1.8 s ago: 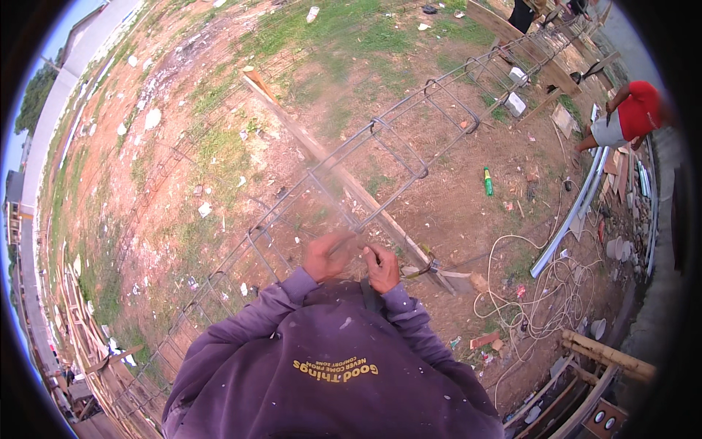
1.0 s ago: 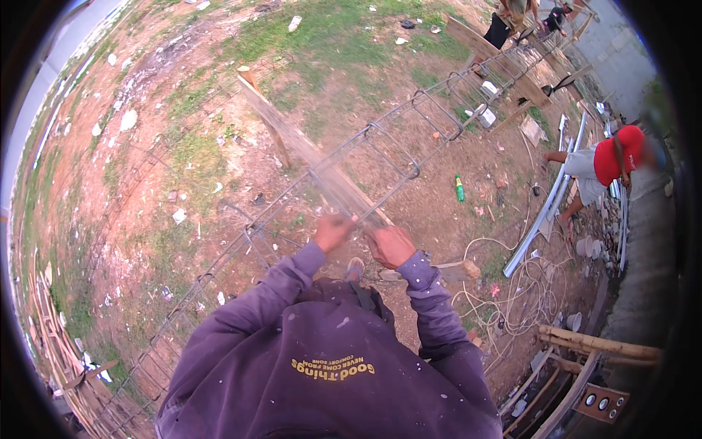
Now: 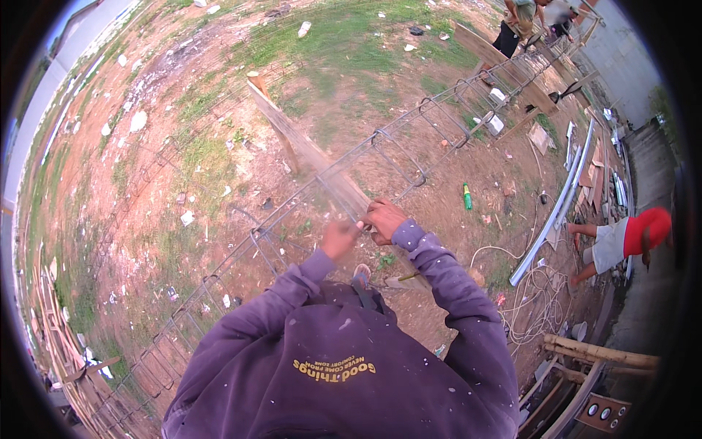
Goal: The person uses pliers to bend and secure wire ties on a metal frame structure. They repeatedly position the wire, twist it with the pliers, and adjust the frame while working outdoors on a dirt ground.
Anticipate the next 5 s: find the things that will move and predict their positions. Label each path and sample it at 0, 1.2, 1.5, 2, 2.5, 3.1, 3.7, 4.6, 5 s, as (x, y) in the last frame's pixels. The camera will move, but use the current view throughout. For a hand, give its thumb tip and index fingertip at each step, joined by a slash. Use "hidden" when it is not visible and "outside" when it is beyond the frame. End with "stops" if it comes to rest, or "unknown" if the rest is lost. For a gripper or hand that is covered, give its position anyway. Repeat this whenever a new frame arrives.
pliers with yellow-green handles: (408, 277) (408, 277) (408, 277) (408, 277) (422, 270) (496, 251) (410, 252) (398, 242) (389, 234)
left hand: (360, 224)/(357, 235) (365, 223)/(360, 237) (370, 227)/(360, 242) (373, 226)/(363, 237) (371, 227)/(362, 238) (365, 222)/(359, 240) (373, 223)/(369, 236) (378, 220)/(377, 233) (376, 216)/(376, 238)
right hand: (377, 234)/(365, 224) (370, 240)/(371, 237) (363, 259)/(366, 254) (378, 234)/(382, 237) (424, 262)/(441, 268) (509, 236)/(517, 222) (415, 257)/(405, 244) (416, 256)/(416, 231) (399, 234)/(426, 240)

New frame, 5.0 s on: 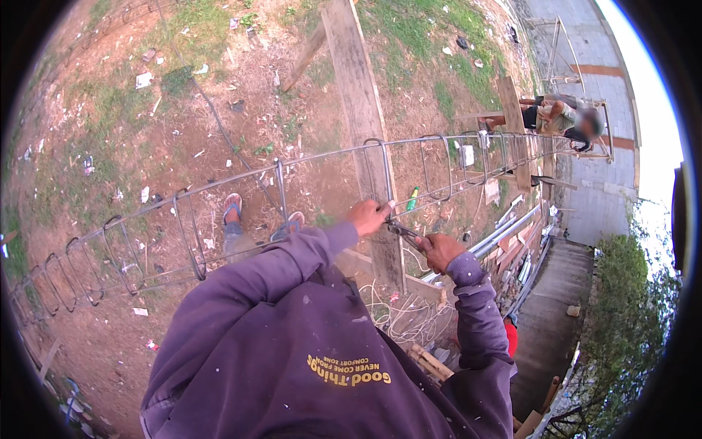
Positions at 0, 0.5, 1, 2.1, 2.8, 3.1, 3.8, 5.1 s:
pliers with yellow-green handles: (411, 236) (425, 231) (412, 244) (395, 262) (391, 263) (395, 248) (385, 268) (396, 274)
left hand: (394, 206)/(377, 221) (396, 205)/(382, 220) (394, 207)/(380, 221) (388, 208)/(373, 221) (383, 207)/(370, 220) (385, 208)/(369, 218) (352, 259)/(346, 250) (244, 308)/(251, 312)
right hand: (415, 238)/(428, 253) (425, 244)/(444, 245) (416, 258)/(426, 254) (398, 265)/(391, 274) (383, 281)/(387, 278) (396, 267)/(402, 260) (381, 281)/(373, 271) (392, 267)/(385, 264)

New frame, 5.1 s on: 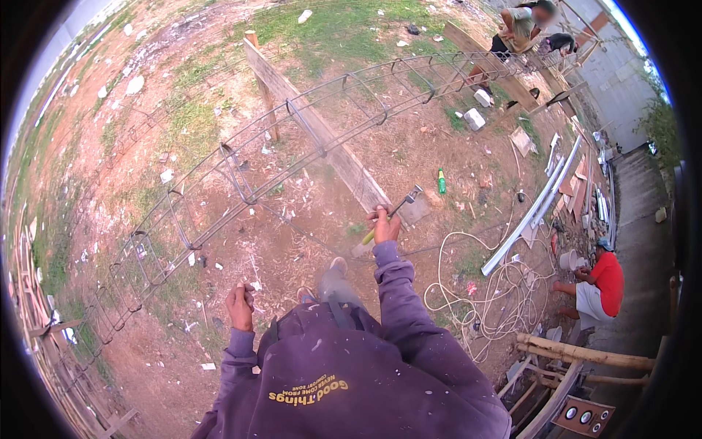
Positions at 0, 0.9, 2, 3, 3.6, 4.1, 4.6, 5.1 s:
left hand: (239, 284)/(250, 291) (435, 246)/(434, 246) (371, 109)/(366, 114) (376, 112)/(371, 129) (380, 113)/(369, 130) (382, 117)/(368, 131) (382, 113)/(374, 126) (384, 110)/(377, 128)
right hand: (379, 207)/(374, 210) (432, 269)/(425, 266) (388, 141)/(381, 148) (375, 135)/(373, 135) (389, 136)/(388, 133) (379, 144)/(379, 139) (397, 117)/(398, 120) (397, 133)/(392, 144)

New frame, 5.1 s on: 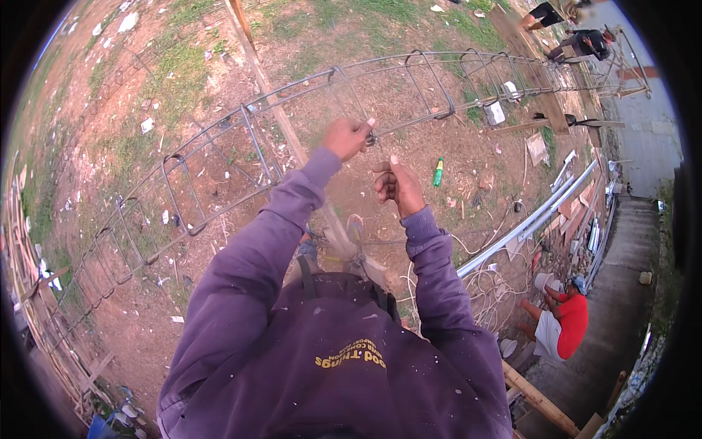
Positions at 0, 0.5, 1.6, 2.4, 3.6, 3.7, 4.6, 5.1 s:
pliers with yellow-green handles: (345, 247) (346, 250) (471, 205) (440, 165) (445, 154) (441, 166) (437, 130) (449, 162)
left hand: (376, 125)/(364, 142) (374, 147)/(367, 132) (374, 148)/(363, 126) (380, 128)/(371, 137) (384, 129)/(376, 138) (384, 129)/(375, 137) (382, 121)/(375, 134) (381, 120)/(374, 136)
right hand: (383, 168)/(374, 176) (362, 263)/(353, 257) (486, 202)/(466, 178) (441, 173)/(413, 149) (431, 157)/(423, 150) (419, 167)/(424, 169) (441, 150)/(432, 123) (434, 181)/(443, 167)

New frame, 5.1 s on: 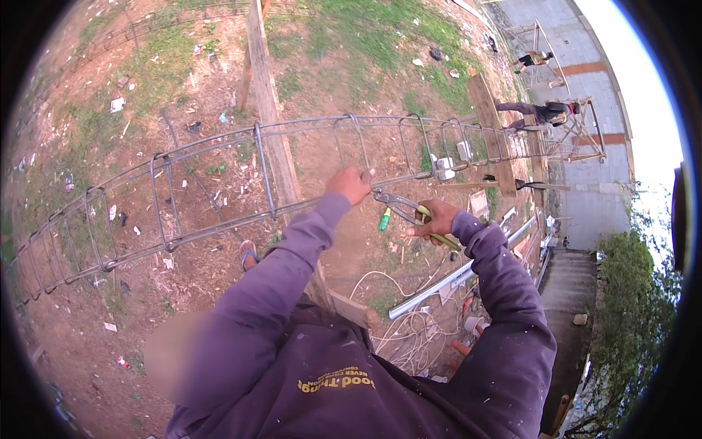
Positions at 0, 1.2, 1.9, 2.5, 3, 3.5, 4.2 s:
pliers with yellow-green handles: (417, 216) (416, 204) (416, 179) (408, 210) (411, 208) (419, 200) (409, 183)
left hand: (372, 171)/(360, 184) (372, 172)/(360, 184) (375, 170)/(363, 184) (374, 170)/(360, 185) (376, 172)/(361, 186) (377, 170)/(368, 179) (366, 167)/(359, 154)
right hand: (412, 235)/(418, 223) (429, 224)/(414, 201) (435, 173)/(426, 162) (420, 231)/(426, 213) (424, 225)/(432, 212) (444, 215)/(444, 195) (435, 187)/(437, 183)

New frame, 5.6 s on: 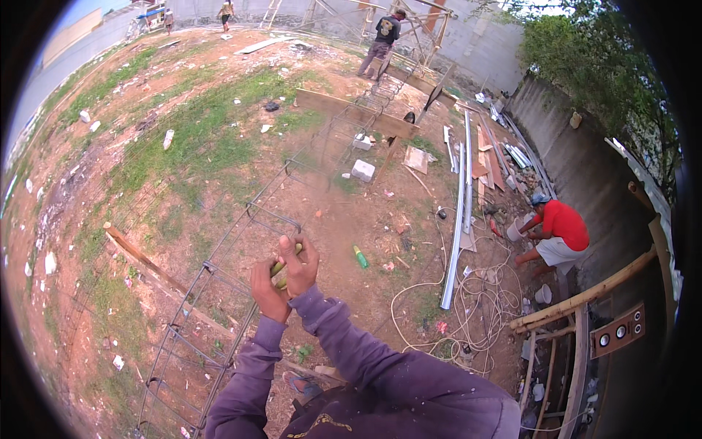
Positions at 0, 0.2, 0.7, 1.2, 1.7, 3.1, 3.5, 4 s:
pliers with yellow-green handles: (284, 267) (287, 278) (282, 267) (258, 270) (268, 274) (314, 304) (366, 333) (368, 340)
left hand: (292, 269)/(276, 262) (300, 284)/(291, 270) (284, 284)/(280, 262) (291, 302)/(276, 284) (289, 296)/(277, 282) (268, 290)/(261, 287) (240, 290)/(243, 291) (248, 295)/(241, 294)
right hand: (274, 245)/(282, 250) (281, 267)/(287, 264) (270, 271)/(280, 260) (230, 262)/(254, 265) (249, 268)/(263, 267) (320, 324)/(317, 319) (363, 350)/(361, 345) (369, 357)/(365, 351)

